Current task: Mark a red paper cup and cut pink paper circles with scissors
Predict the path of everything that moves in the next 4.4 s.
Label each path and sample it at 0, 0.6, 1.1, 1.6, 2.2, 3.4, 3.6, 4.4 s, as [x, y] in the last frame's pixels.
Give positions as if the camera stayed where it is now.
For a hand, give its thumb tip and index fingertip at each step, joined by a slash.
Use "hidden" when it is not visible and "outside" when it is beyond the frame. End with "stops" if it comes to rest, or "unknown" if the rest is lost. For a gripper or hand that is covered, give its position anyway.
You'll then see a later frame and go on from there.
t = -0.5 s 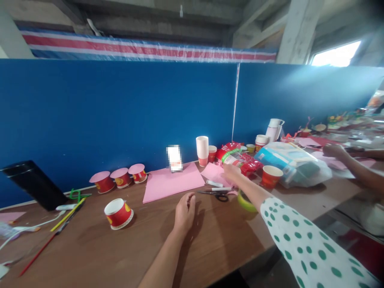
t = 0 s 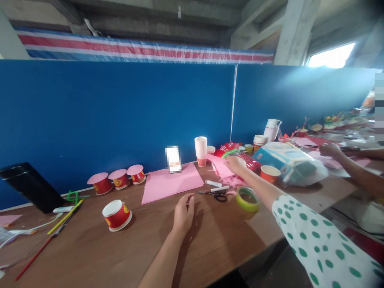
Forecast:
pink paper with traced circle: [221, 166] [202, 194] [160, 189] [160, 196] [163, 200] [163, 192] [164, 193] [138, 189]
black-handled scissors: [215, 195] [215, 195] [215, 195] [215, 195] [211, 194] [194, 185] [196, 186] [178, 210]
left hand: [193, 198]/[194, 194] [188, 195]/[187, 200] [158, 198]/[155, 200] [167, 203]/[164, 204] [167, 204]/[165, 209] [162, 197]/[159, 195] [164, 198]/[161, 197] [147, 194]/[143, 196]
right hand: [225, 162]/[227, 162] [205, 196]/[213, 195] [219, 190]/[214, 184] [215, 182]/[215, 177] [218, 195]/[212, 191] [189, 191]/[192, 182] [191, 190]/[194, 181] [177, 218]/[175, 213]

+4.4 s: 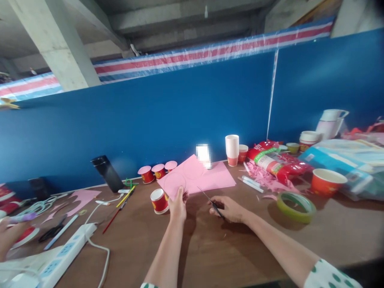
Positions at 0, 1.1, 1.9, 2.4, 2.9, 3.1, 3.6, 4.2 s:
pink paper with traced circle: [182, 178] [196, 180] [195, 181] [194, 181] [194, 183] [196, 184] [200, 185] [200, 185]
left hand: [183, 186]/[180, 187] [196, 191]/[194, 190] [196, 190]/[194, 189] [196, 190]/[195, 190] [197, 190]/[195, 191] [199, 191]/[197, 192] [202, 192]/[200, 194] [203, 193]/[201, 194]
right hand: [212, 211]/[209, 207] [211, 206]/[208, 204] [210, 206]/[207, 204] [210, 206]/[207, 204] [211, 203]/[208, 204] stops

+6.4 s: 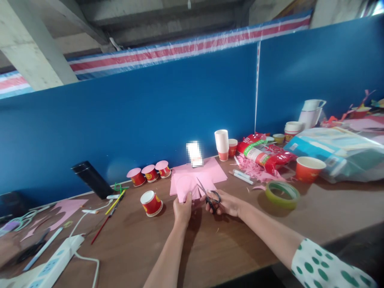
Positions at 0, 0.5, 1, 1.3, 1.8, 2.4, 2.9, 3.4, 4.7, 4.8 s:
black-handled scissors: [207, 195] [207, 192] [209, 191] [209, 191] [212, 191] [213, 183] [211, 187] [211, 186] [225, 177] [227, 173]
left hand: [191, 192]/[191, 198] [195, 193]/[194, 195] [196, 192]/[194, 195] [197, 193]/[194, 193] [202, 196]/[200, 196] [198, 194]/[195, 195] [193, 192]/[192, 194] [194, 192]/[192, 193] [187, 195]/[185, 194] [188, 195]/[185, 194]
right hand: [207, 190]/[203, 200] [206, 190]/[203, 198] [206, 191]/[206, 196] [205, 191]/[206, 195] [206, 189]/[210, 194] [209, 185]/[212, 185] [209, 191]/[215, 191] [208, 190]/[213, 190] [228, 182]/[230, 174] [230, 180]/[231, 170]

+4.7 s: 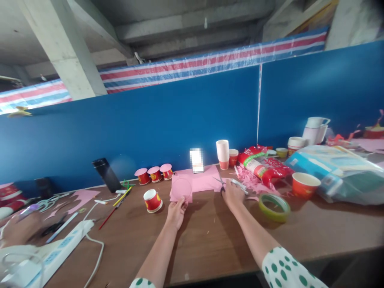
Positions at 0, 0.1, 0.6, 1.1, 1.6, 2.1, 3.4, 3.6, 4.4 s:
black-handled scissors: [222, 185] [224, 181] [208, 191] [210, 190] [210, 187] [210, 188] [212, 188] [211, 188] [208, 190]
right hand: [224, 190]/[226, 182] [225, 187]/[227, 178] [210, 196]/[211, 193] [211, 194]/[213, 192] [212, 192]/[212, 184] [211, 193]/[209, 188] [213, 192]/[212, 186] [212, 193]/[211, 187] [209, 195]/[205, 188]

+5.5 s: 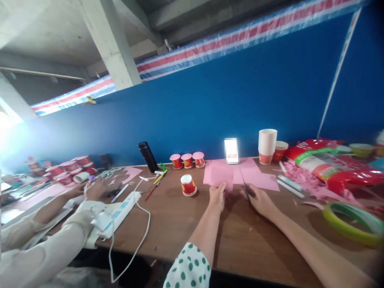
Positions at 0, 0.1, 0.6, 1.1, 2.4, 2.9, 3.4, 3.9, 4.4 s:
left hand: [228, 180]/[226, 183] [229, 180]/[226, 183] [229, 180]/[226, 183] [228, 180]/[225, 184] [231, 181]/[228, 181] [233, 182]/[229, 182] stops
right hand: [244, 192]/[242, 187] [244, 193]/[241, 187] [244, 192]/[241, 186] [244, 192]/[241, 186] [240, 194]/[237, 188] [240, 194]/[238, 194] stops

